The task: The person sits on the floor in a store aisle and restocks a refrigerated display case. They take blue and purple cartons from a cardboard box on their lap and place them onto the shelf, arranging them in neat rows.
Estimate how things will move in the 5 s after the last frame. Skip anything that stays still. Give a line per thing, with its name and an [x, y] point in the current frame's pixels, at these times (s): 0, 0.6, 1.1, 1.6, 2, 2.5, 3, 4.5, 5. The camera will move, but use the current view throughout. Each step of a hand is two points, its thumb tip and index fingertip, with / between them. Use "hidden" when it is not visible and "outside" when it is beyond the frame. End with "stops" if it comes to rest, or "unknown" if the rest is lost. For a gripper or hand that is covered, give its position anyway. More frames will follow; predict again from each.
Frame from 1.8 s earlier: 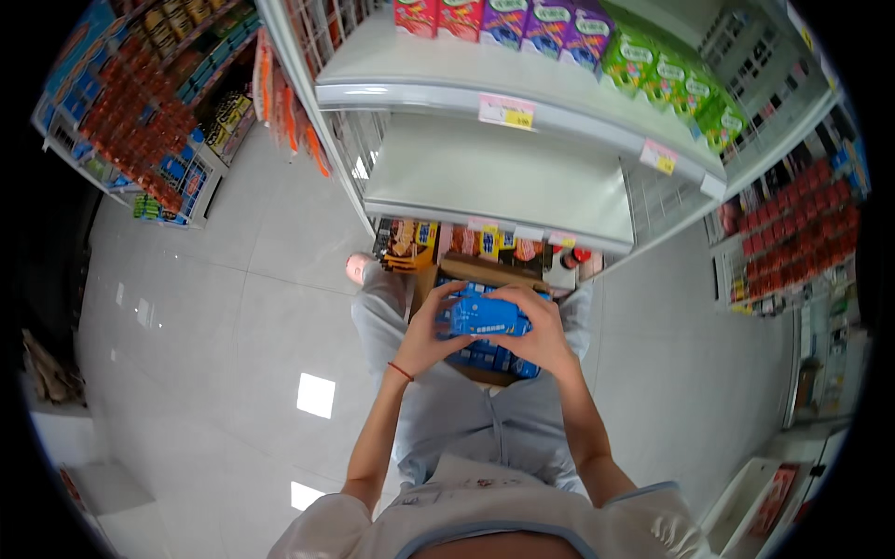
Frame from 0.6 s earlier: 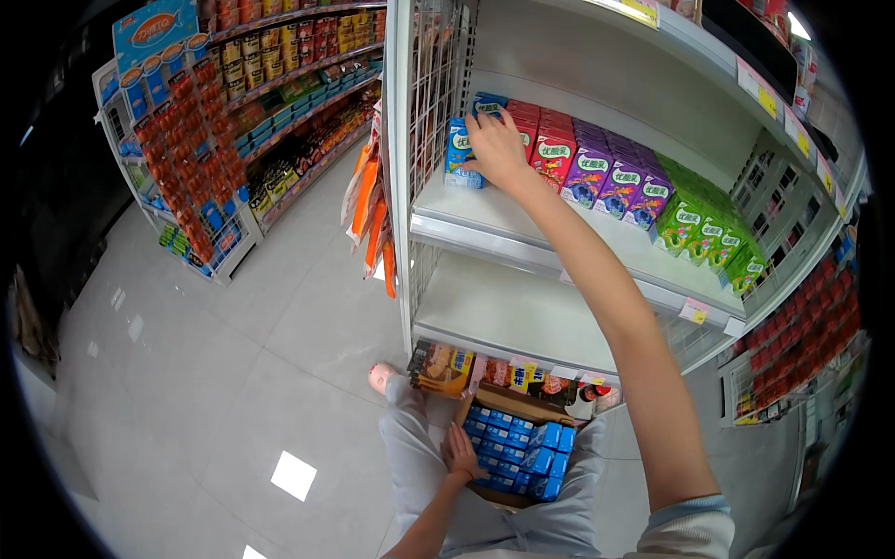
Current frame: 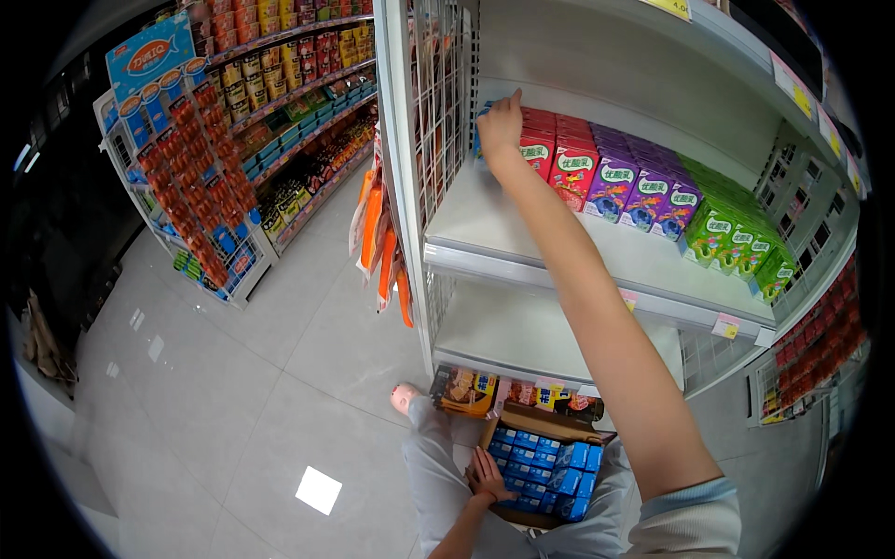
blue drink carton: [586, 485] [586, 485] [586, 485] [586, 485] [586, 485] [582, 481] [582, 481] [580, 476] [550, 200]
blue drink carton: [565, 481] [565, 481] [565, 481] [565, 481] [565, 481] [567, 478] [568, 479] [515, 486] [512, 469]
left hand: [518, 493]/[485, 453] [523, 492]/[489, 451] [517, 491]/[487, 450] [512, 489]/[481, 450] [501, 484]/[482, 449] [501, 494]/[490, 460] [514, 500]/[512, 466] [502, 486]/[528, 473] [497, 482]/[526, 473]
right hand: [494, 124]/[498, 119] [489, 134]/[500, 120] [511, 145]/[525, 124] [569, 400]/[567, 388] [570, 505]/[603, 489] [550, 487]/[592, 478] [557, 488]/[591, 478] [572, 483]/[599, 453] [540, 195]/[576, 162]

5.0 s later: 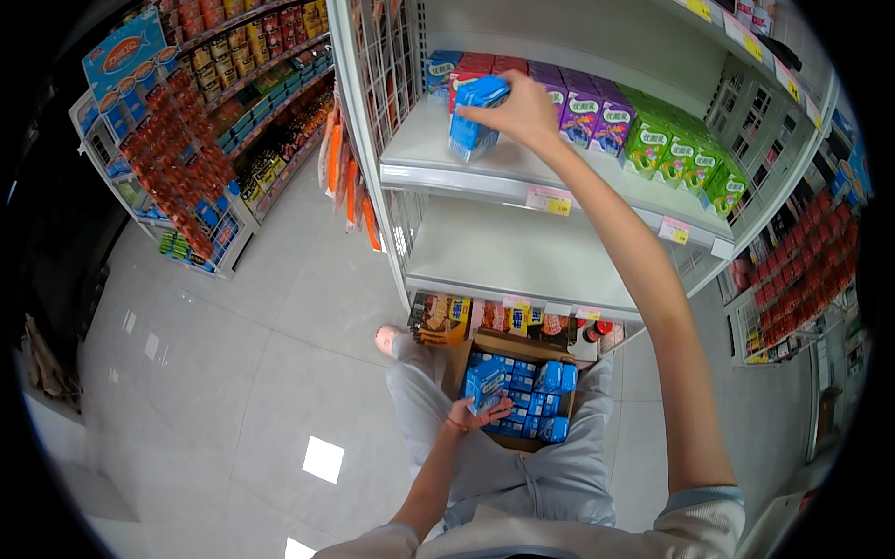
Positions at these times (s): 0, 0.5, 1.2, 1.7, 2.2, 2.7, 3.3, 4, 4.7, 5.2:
blue drink carton: [477, 116] [436, 120] [427, 83] [429, 80] [429, 89] [429, 89] [429, 89] hidden hidden hidden
blue drink carton: [485, 384] [484, 385] [489, 389] [493, 391] [482, 391] [504, 416] [471, 130] [410, 106] [426, 93] [427, 93]
left hand: [473, 399]/[501, 392] [469, 399]/[501, 394] [473, 399]/[505, 398] [476, 402]/[506, 401] [468, 402]/[503, 397] [490, 420]/[510, 420] [489, 395]/[496, 397] [494, 394]/[500, 398] [491, 398]/[496, 402] [487, 395]/[493, 398]
right hand: [467, 112]/[500, 86] [456, 133]/[446, 79] [428, 80]/[437, 64] [429, 75]/[440, 63] [463, 258]/[448, 236] [507, 426]/[509, 401] [492, 141]/[482, 109] [418, 98]/[416, 77] [437, 95]/[432, 67] [420, 131]/[424, 79]

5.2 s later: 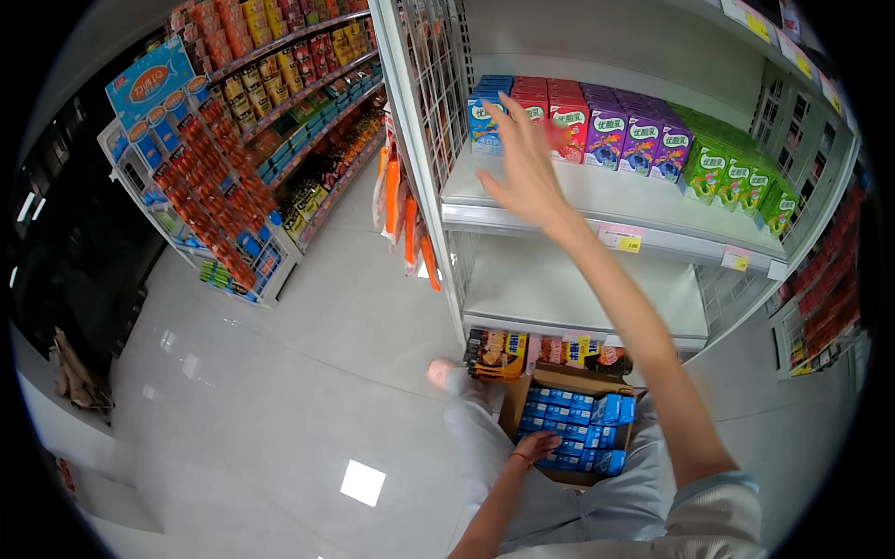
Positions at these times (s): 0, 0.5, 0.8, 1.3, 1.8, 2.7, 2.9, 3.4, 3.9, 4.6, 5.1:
blue drink carton: [608, 463] [608, 463] [610, 458] [600, 459] [570, 440] [550, 193] [503, 152] [490, 144] [486, 133] [490, 126] [490, 126]
left hand: [547, 427]/[553, 430] [546, 432]/[552, 435] [544, 437]/[546, 440] [560, 441]/[559, 436] [553, 432]/[560, 430] [537, 417]/[547, 415] [535, 417]/[545, 414] [540, 417]/[550, 414] [540, 418]/[549, 416] [548, 417]/[555, 415] [542, 425]/[550, 426]
right hand: [489, 164]/[493, 108] [639, 456]/[659, 436] [600, 469]/[622, 451] [604, 456]/[618, 449] [590, 447]/[587, 443] [577, 211]/[566, 171] [518, 156]/[509, 120] [503, 157]/[496, 105] [497, 147]/[493, 100] [505, 144]/[504, 83] [622, 460]/[642, 436]

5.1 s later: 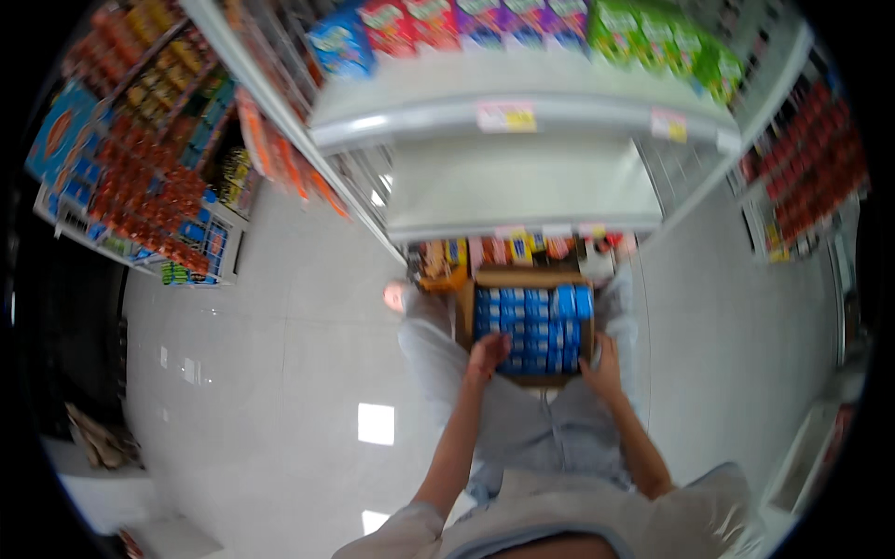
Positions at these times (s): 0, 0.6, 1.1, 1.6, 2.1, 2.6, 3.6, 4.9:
blue drink carton: [583, 300] [574, 298] [556, 349] [523, 367] [515, 362] [544, 345] [542, 321] [331, 72]
blue drink carton: [564, 300] [557, 299] [553, 330] [515, 343] [514, 331] [489, 317] [498, 332] [502, 334]
left hand: [494, 334]/[504, 334] [486, 340]/[491, 338] [501, 342]/[497, 335] [520, 352]/[499, 334] [499, 335]/[498, 334] [465, 325]/[494, 320] [479, 334]/[507, 334] [477, 331]/[509, 323]
right hand: [583, 361]/[598, 333] [546, 310]/[580, 287] [567, 332]/[573, 327] [537, 344]/[527, 349] [515, 375]/[529, 340] [540, 352]/[558, 320] [545, 338]/[553, 304] [332, 81]/[317, 37]

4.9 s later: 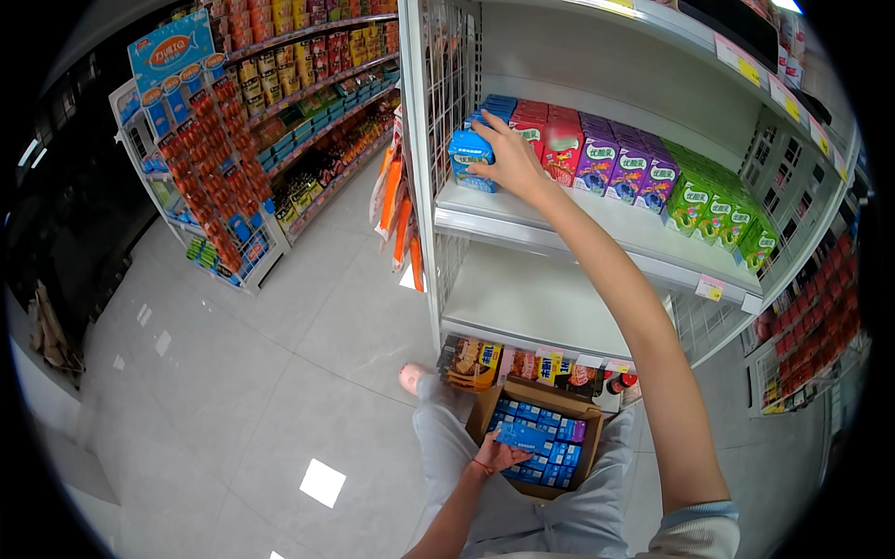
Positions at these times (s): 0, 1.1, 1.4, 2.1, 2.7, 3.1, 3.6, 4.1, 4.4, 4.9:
blue drink carton: [520, 437] [524, 437] [527, 439] [538, 309] [475, 172] [469, 170] [464, 168] [460, 166] [455, 169] [467, 171]
left hand: [499, 429]/[527, 430] [498, 429]/[526, 435] [504, 428]/[531, 434] [505, 422]/[525, 426] [514, 429]/[530, 431] [520, 433]/[536, 434] [520, 435]/[534, 438] [520, 436]/[534, 439] [519, 438]/[531, 440] [505, 456]/[497, 450]
right hand: [474, 169]/[476, 124] [487, 319]/[476, 295] [528, 456]/[534, 416] [548, 322]/[548, 297] [473, 184]/[474, 143] [463, 178]/[467, 133] [458, 194]/[498, 181] [454, 195]/[486, 191] [452, 199]/[477, 186] [541, 331]/[560, 299]

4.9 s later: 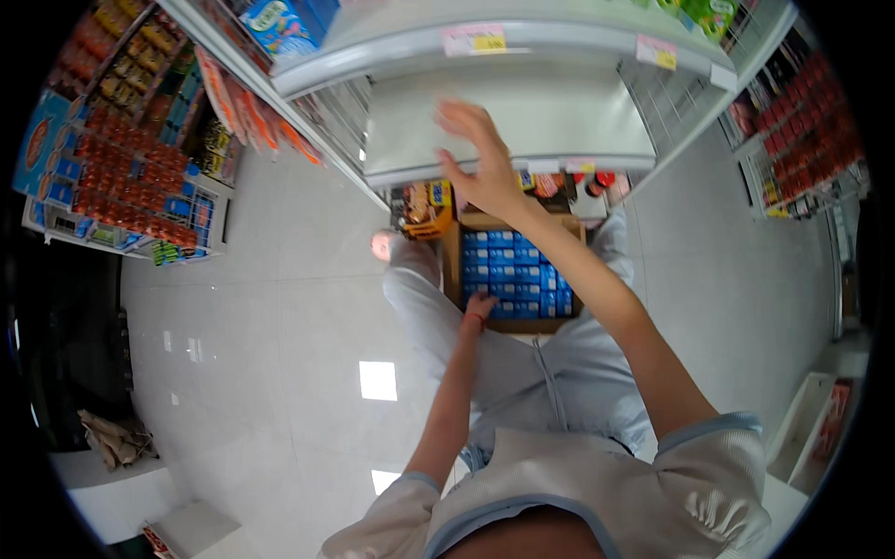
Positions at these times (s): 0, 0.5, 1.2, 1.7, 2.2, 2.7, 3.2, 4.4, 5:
blue drink carton: [549, 250] [549, 250] [549, 250] [549, 250] [549, 250] [549, 250] [549, 250] [550, 249] [534, 284]
left hand: [497, 296]/[489, 292] [498, 313]/[488, 301] [508, 321]/[496, 304] [507, 322]/[496, 304] [516, 323]/[500, 304] unknown
right hand: [441, 152]/[446, 107] [541, 295]/[548, 278] [526, 320]/[548, 299] [524, 321]/[548, 295] [528, 322]/[546, 293] [526, 323]/[545, 294] [545, 287]/[555, 260] [558, 263]/[552, 239] [546, 303]/[553, 266]

